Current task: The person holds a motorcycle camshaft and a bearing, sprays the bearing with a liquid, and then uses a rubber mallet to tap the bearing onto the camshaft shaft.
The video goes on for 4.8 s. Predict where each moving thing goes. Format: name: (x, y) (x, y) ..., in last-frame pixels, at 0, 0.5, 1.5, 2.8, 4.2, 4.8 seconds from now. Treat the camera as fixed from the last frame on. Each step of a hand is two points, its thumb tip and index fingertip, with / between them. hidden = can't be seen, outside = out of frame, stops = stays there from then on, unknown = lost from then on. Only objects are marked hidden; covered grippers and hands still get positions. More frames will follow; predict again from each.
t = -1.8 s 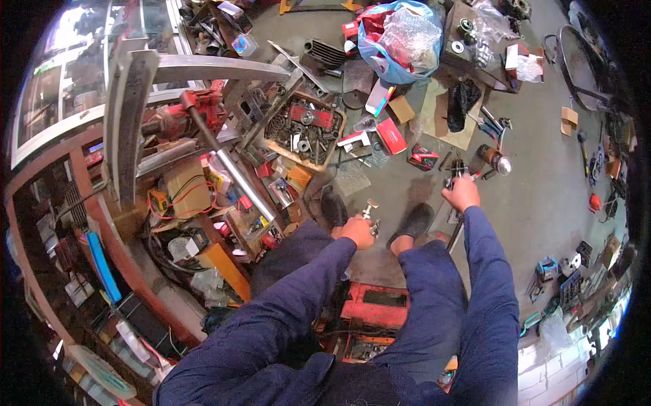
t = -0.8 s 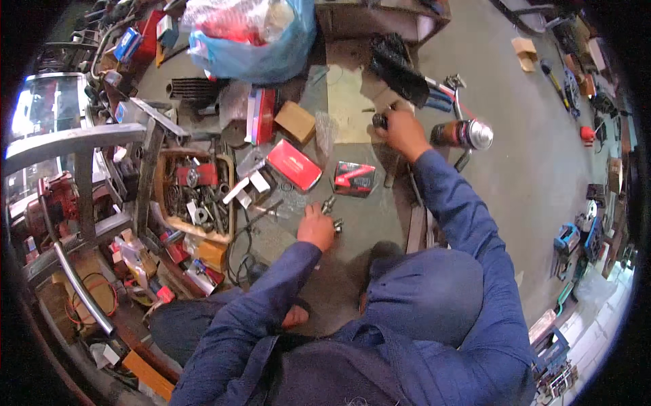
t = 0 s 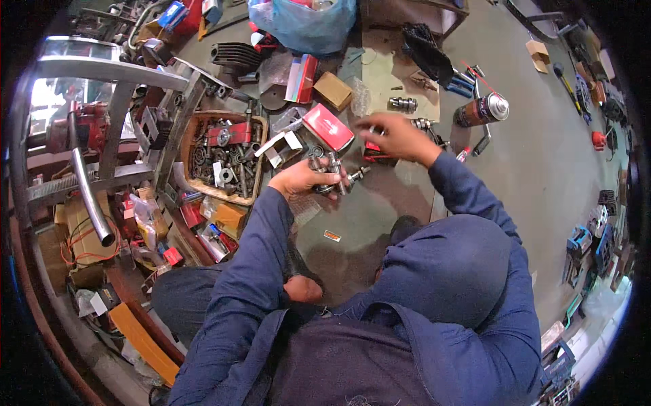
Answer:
steel camshaft with round bearing end: (321, 173) (332, 164) (331, 125) (313, 134) (429, 201) (502, 161)
long chrome socket: (339, 177) (360, 155) hidden (403, 127) stops
left hand: (339, 178)/(343, 174) (338, 178)/(360, 156) (315, 108)/(355, 114) (321, 129)/(320, 119) (441, 193)/(435, 200) (508, 160)/(508, 153)
right hand: (363, 135)/(358, 123) (363, 141)/(351, 135) (401, 118)/(398, 110) (385, 4)/outside (518, 203)/(527, 199) (544, 168)/(548, 161)

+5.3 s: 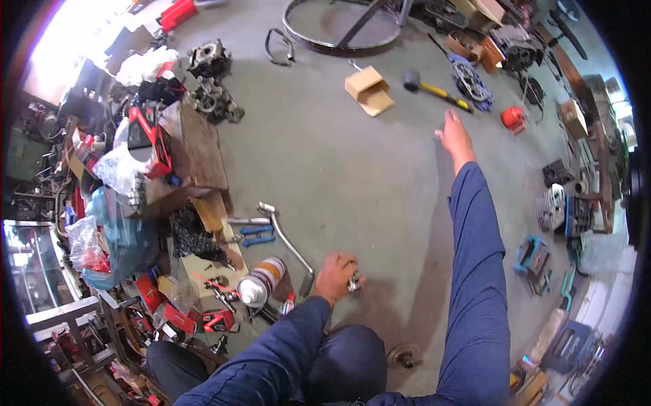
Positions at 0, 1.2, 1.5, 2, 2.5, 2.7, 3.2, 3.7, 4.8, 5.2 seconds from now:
steel camshaft with round bearing end: (353, 283) (351, 268) (340, 285) (338, 293) (342, 291) (344, 290) (343, 290) (341, 291) (247, 358) (233, 335)
rubber mallet with yellow handle: (433, 90) (398, 231) (358, 345) (341, 334) (330, 348) (363, 363) (396, 352) (391, 325) (354, 330) (354, 330)
left hand: (362, 277)/(354, 269) (362, 265)/(353, 258) (350, 286)/(343, 280) (347, 302)/(348, 287) (345, 299)/(348, 285) (342, 297)/(343, 283) (343, 298)/(342, 280) (342, 301)/(343, 287) (257, 368)/(255, 348) (235, 351)/(230, 327)
right hand: (435, 131)/(447, 108) (393, 258)/(402, 252) (362, 357)/(371, 343) (354, 348)/(358, 332) (349, 357)/(357, 349) (358, 374)/(373, 360) (381, 370)/(388, 356) (371, 338)/(380, 335) (261, 375)/(260, 360) (271, 343)/(265, 333)

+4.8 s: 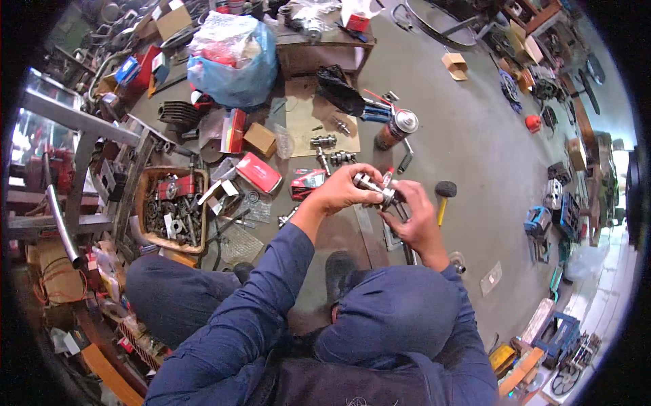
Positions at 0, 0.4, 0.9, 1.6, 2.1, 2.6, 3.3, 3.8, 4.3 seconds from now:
steel camshaft with round bearing end: (374, 189) (342, 181) (335, 185) (359, 136) stops
black rag: (339, 90) (339, 90) (339, 90) (339, 90) (339, 90) (339, 90) (339, 90) (332, 78) (335, 48)
left hand: (381, 201)/(381, 182) (349, 191)/(349, 167) (341, 201)/(337, 168) (350, 316)/(368, 265) (352, 318)/(360, 241) (313, 326)/(299, 291) (251, 312)/(261, 271) (231, 301)/(235, 270) (243, 298)/(252, 269)
right hand: (385, 210)/(398, 182) (388, 187)/(366, 193) (348, 192)/(343, 182) (351, 145)/(371, 123) (335, 235)/(327, 228) (327, 209)/(328, 214) (316, 145)/(309, 126) (342, 55)/(342, 58) (365, 15)/(366, 7)

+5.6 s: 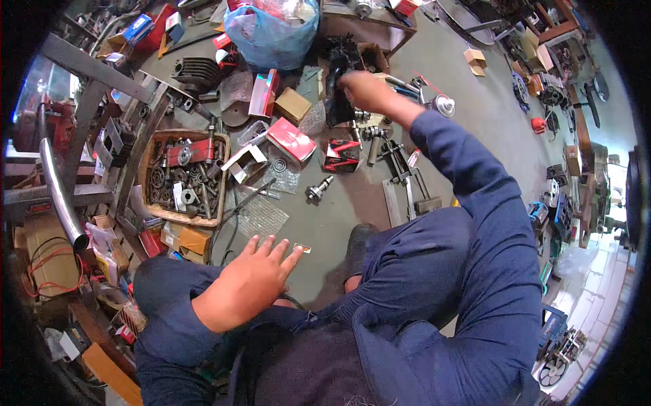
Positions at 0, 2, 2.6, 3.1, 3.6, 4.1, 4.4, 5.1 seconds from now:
lobed steel camshaft: (374, 132) (374, 132) (374, 132) (374, 132) (374, 132) (369, 133) (324, 252) (167, 184)
red and black parts box: (342, 155) (358, 165) (352, 166) stops
left hand: (286, 293)/(298, 246) (294, 297)/(298, 254) (293, 294)/(301, 258) (329, 304)/(340, 263) (349, 312)/(353, 272) (338, 257)/(338, 247) (324, 231)/(325, 195) (160, 141)/(165, 149)
right hand: (352, 94)/(341, 83) (366, 183)/(370, 152) (389, 136)/(394, 122) (394, 145)/(396, 142) (379, 133)/(375, 125) (367, 142)/(365, 125) (340, 246)/(311, 226) (256, 155)/(254, 154)

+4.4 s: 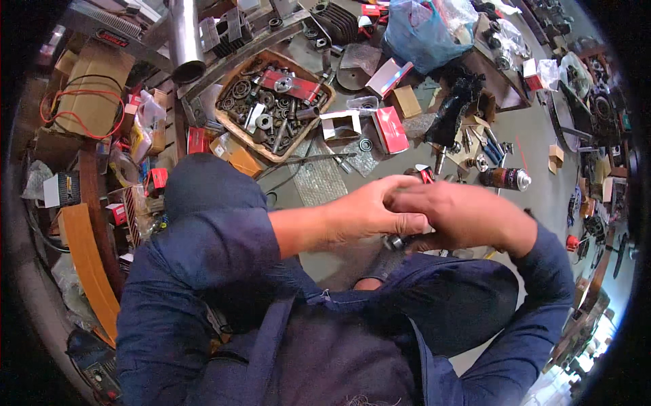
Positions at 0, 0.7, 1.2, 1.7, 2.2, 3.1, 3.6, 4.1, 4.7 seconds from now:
lobed steel camshaft: (395, 240) (274, 94) (315, 109) (309, 115) (311, 104) (318, 78) hidden hidden (298, 88)
open black box with white flaps: (341, 125) (337, 120) (344, 105) (354, 79) (355, 96) (355, 133) stops
clear plastic bag with bearing: hidden hidden (361, 80) (378, 42) (437, 12) (364, 18) (359, 15) (362, 11) (348, 8)
left hand: (422, 220)/(422, 192) (297, 53)/(293, 63) (340, 98)/(327, 109) (342, 72)/(333, 79) (345, 112)/(330, 64) (333, 40)/(338, 46) (336, 43)/(338, 42) (339, 44)/(339, 45) (304, 23)/(320, 26)
right hand: (416, 242)/(403, 211) (351, 123)/(349, 121) (357, 71)/(357, 67) (385, 20)/(375, 17) outside (429, 9)/(410, 9) (405, 11)/(406, 26) (408, 3)/(396, 9) (381, 11)/(380, 11)

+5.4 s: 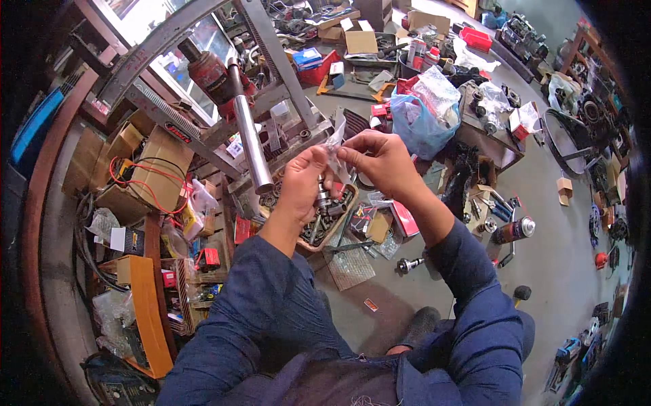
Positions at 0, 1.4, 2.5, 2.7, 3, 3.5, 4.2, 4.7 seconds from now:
lobed steel camshaft: (323, 194) (336, 175) (324, 177) (322, 177) (334, 182) (349, 182) (342, 184) (349, 186)
clear plastic bag with bearing: (337, 148) (343, 142) (337, 142) (337, 133) (339, 137) (357, 153) (361, 155) (370, 137)
left hand: (324, 147)/(336, 156) (339, 143)/(342, 150) (328, 143)/(332, 148) (327, 137)/(334, 141) (331, 140)/(343, 145) (356, 154)/(354, 157) (351, 165)/(348, 162) (357, 146)/(360, 152)
right hand: (343, 153)/(346, 150) (344, 141)/(339, 151) (333, 150)/(344, 152) (336, 143)/(346, 143) (348, 136)/(354, 137) (366, 146)/(370, 142) (376, 148)/(380, 142) (393, 131)/(382, 125)

